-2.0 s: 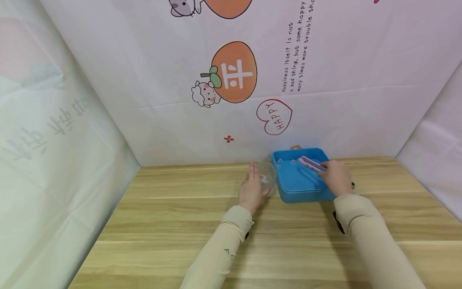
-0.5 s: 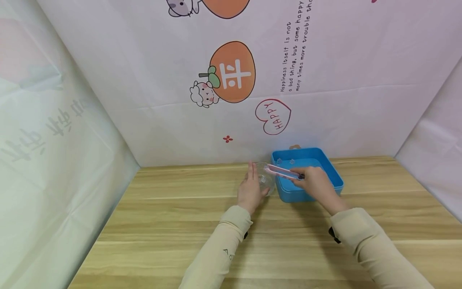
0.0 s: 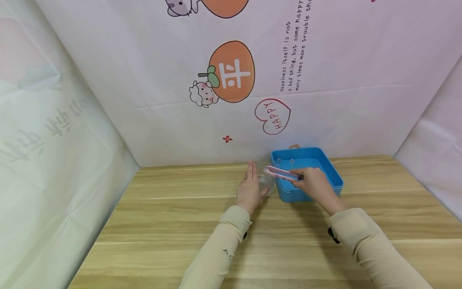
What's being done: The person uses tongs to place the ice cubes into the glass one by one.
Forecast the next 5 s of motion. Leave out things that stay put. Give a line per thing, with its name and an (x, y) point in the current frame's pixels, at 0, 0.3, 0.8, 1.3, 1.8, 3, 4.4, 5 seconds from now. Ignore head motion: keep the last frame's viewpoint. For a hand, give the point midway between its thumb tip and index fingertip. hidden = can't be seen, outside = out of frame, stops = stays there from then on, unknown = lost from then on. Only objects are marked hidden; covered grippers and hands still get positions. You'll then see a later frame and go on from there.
pink tongs: (284, 173) (284, 173) (283, 174) (283, 167) (297, 157) (297, 168) (295, 170) (300, 168)
clear ice cube: (292, 161) (292, 161) (292, 161) (292, 161) (292, 161) (292, 161) (281, 163) (287, 162)
right hand: (296, 177) (296, 177) (295, 177) (295, 170) (307, 161) (306, 172) (303, 170) (308, 169)

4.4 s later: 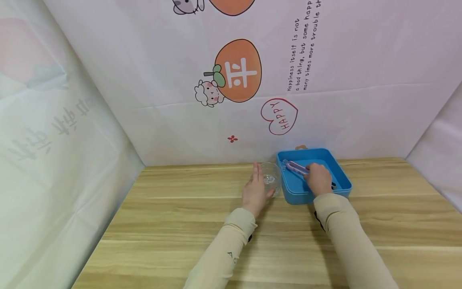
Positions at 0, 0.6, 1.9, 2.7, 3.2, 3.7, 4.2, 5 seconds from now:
pink tongs: (301, 171) (307, 169) (299, 167) (290, 175) (291, 176) (298, 166) (305, 177) (306, 181)
clear ice cube: (288, 165) (294, 164) (281, 160) (272, 171) hidden hidden hidden hidden
right hand: (310, 172) (316, 171) (313, 172) (303, 179) (301, 180) (310, 171) (314, 179) (315, 182)

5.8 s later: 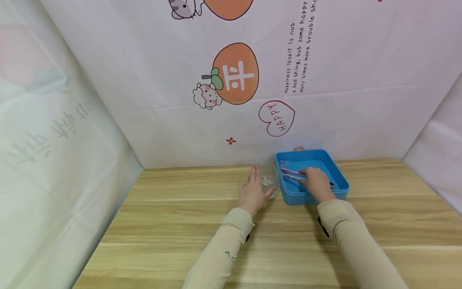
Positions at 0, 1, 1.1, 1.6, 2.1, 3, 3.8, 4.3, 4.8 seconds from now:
pink tongs: (296, 176) (313, 171) (314, 170) (313, 165) (298, 168) (290, 176) (293, 165) (301, 169) (295, 172)
clear ice cube: (283, 172) (298, 167) (299, 166) (294, 159) (277, 163) (270, 174) hidden hidden hidden
right hand: (304, 177) (323, 175) (325, 174) (325, 169) (311, 172) (302, 179) (305, 169) (310, 172) (304, 175)

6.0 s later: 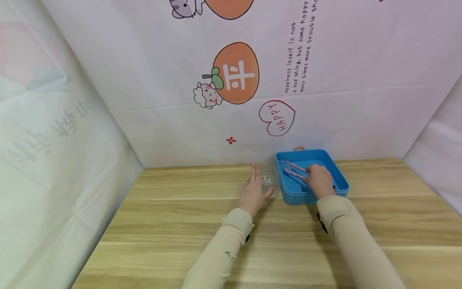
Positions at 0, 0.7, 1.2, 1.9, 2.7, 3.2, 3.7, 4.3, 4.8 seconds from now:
pink tongs: (299, 172) (296, 171) (296, 172) (303, 167) (305, 161) (284, 171) (284, 176) (283, 175) (287, 166)
clear ice cube: hidden hidden (284, 167) (289, 162) (288, 155) (267, 167) (267, 172) hidden hidden
right hand: (309, 174) (306, 174) (306, 175) (313, 171) (316, 167) (297, 174) (295, 179) (294, 178) (298, 170)

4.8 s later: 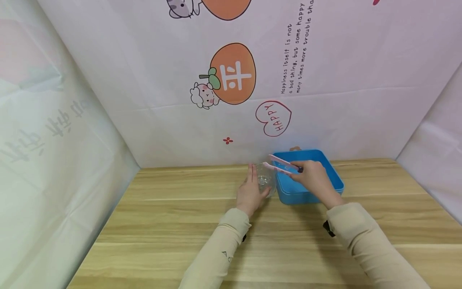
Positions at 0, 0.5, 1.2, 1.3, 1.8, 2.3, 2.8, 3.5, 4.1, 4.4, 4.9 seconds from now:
pink tongs: (284, 166) (294, 160) (298, 169) (298, 169) (295, 172) (294, 173) (300, 170) (299, 165) (284, 174) stops
clear ice cube: (287, 167) (287, 167) (287, 167) (287, 167) (287, 167) (283, 167) (288, 165) (282, 159) (267, 170) (266, 170) (264, 179)
right hand: (294, 170) (304, 164) (307, 172) (307, 173) (306, 174) (304, 175) (309, 172) (309, 170) (295, 178) stops

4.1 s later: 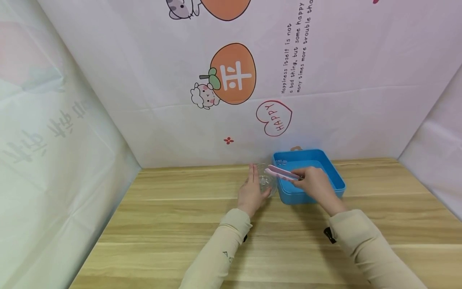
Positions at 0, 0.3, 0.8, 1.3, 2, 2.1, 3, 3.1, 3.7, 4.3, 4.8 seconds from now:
pink tongs: (284, 173) (284, 173) (283, 174) (288, 160) (297, 169) (296, 169) (292, 169) (292, 169) (292, 170) (296, 170) (302, 165)
clear ice cube: (268, 169) (267, 169) (265, 179) hidden hidden hidden hidden hidden hidden hidden hidden
right hand: (296, 178) (296, 178) (294, 177) (299, 164) (306, 172) (306, 172) (302, 171) (302, 171) (301, 172) (306, 172) (312, 168)

